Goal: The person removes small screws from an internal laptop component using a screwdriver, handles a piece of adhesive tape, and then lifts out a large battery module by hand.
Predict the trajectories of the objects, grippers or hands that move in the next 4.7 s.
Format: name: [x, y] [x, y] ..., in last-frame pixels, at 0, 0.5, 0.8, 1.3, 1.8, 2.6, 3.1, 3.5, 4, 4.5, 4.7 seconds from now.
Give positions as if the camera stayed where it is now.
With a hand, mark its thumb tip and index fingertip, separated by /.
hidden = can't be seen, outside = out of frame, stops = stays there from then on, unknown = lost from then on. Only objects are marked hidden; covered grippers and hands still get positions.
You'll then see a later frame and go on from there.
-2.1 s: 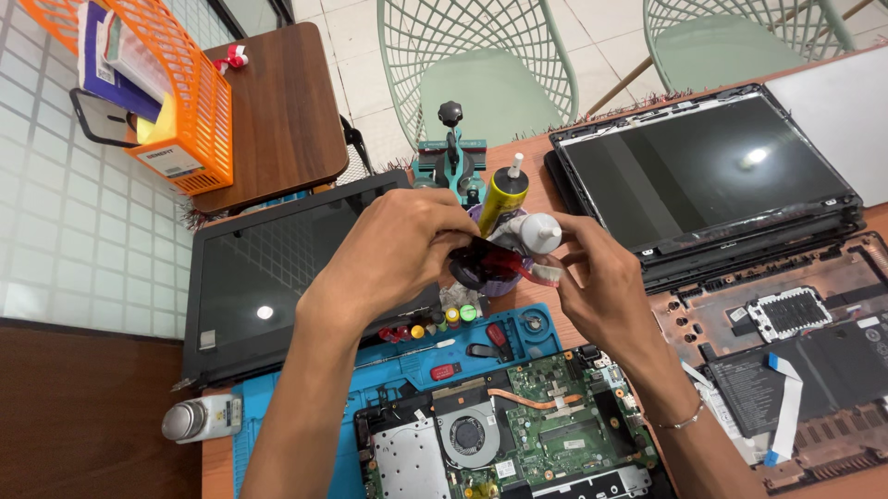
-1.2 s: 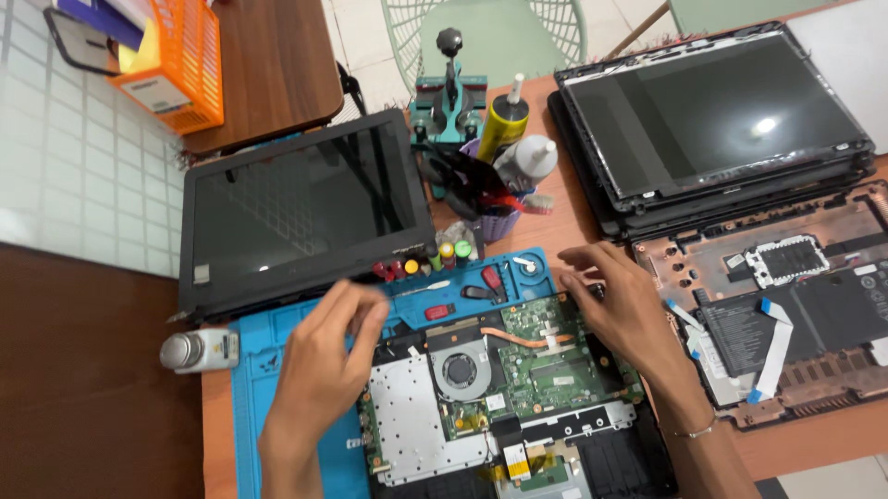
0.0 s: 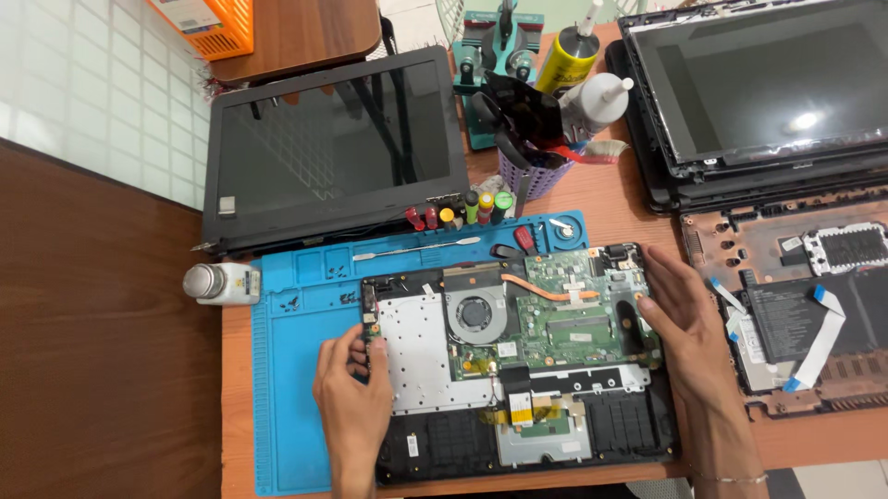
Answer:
left hand: [378, 342]/[362, 329] [377, 339]/[373, 326] [363, 360]/[348, 339] [371, 361]/[357, 340] [370, 363]/[358, 347] [363, 374]/[360, 361] [360, 371]/[359, 360] [365, 370]/[363, 360] [368, 366]/[363, 351] [374, 357]/[364, 342] [377, 356]/[367, 344]
right hand: [638, 303]/[651, 253] [630, 308]/[644, 254] [634, 307]/[644, 258] [638, 305]/[650, 255] [632, 312]/[640, 263] [530, 414]/[517, 379] [528, 417]/[509, 383] [524, 414]/[516, 379] [526, 402]/[525, 380] [681, 381]/[699, 340] [683, 402]/[695, 353]

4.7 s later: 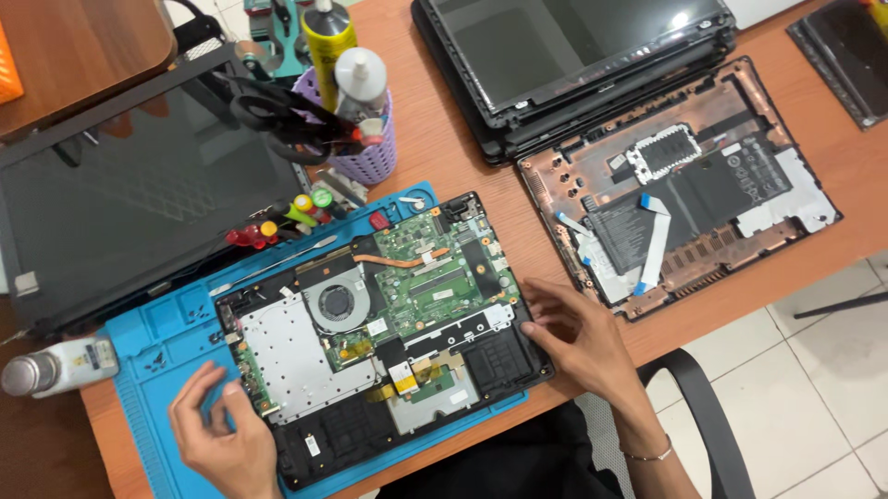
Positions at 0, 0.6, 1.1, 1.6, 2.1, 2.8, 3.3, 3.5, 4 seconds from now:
black laptop battery: [685, 201] [685, 201] [685, 201] [665, 197] [674, 201] [628, 200] [518, 243] [472, 272] [421, 322]
left hand: [231, 385]/[216, 376] [453, 312]/[446, 323] [652, 255]/[631, 196] [651, 262]/[613, 188] [652, 243]/[630, 191] [593, 213]/[579, 183] [441, 276]/[430, 253] [372, 318]/[365, 299] [297, 400]/[292, 389]
right hand: [524, 327]/[526, 280] [583, 292]/[582, 287] [812, 167]/[827, 142] [803, 145]/[830, 118] [795, 148]/[819, 122] [723, 161]/[781, 112] [632, 199]/[641, 163] [581, 219]/[578, 186] [515, 268]/[513, 256]

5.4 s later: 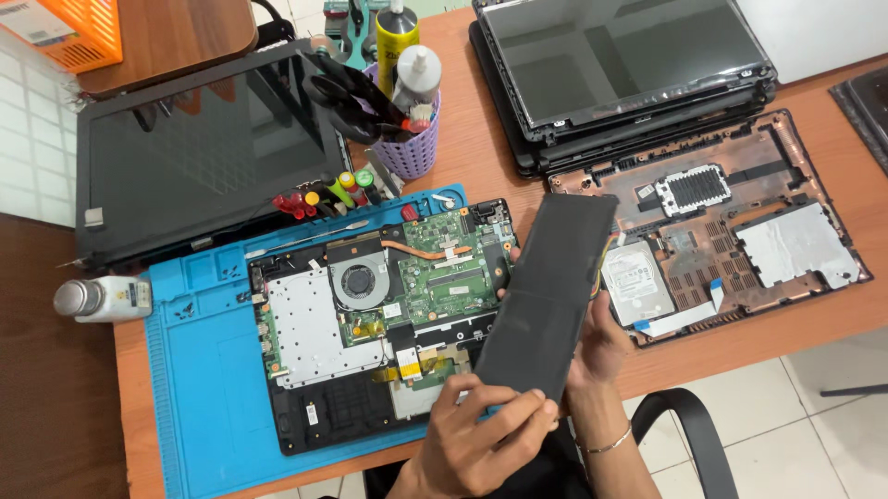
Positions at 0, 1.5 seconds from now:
black laptop battery: [549, 298] [525, 280]
left hand: [549, 416]/[546, 412] [411, 312]/[410, 320]
right hand: [606, 294]/[555, 245] [572, 252]/[505, 237]

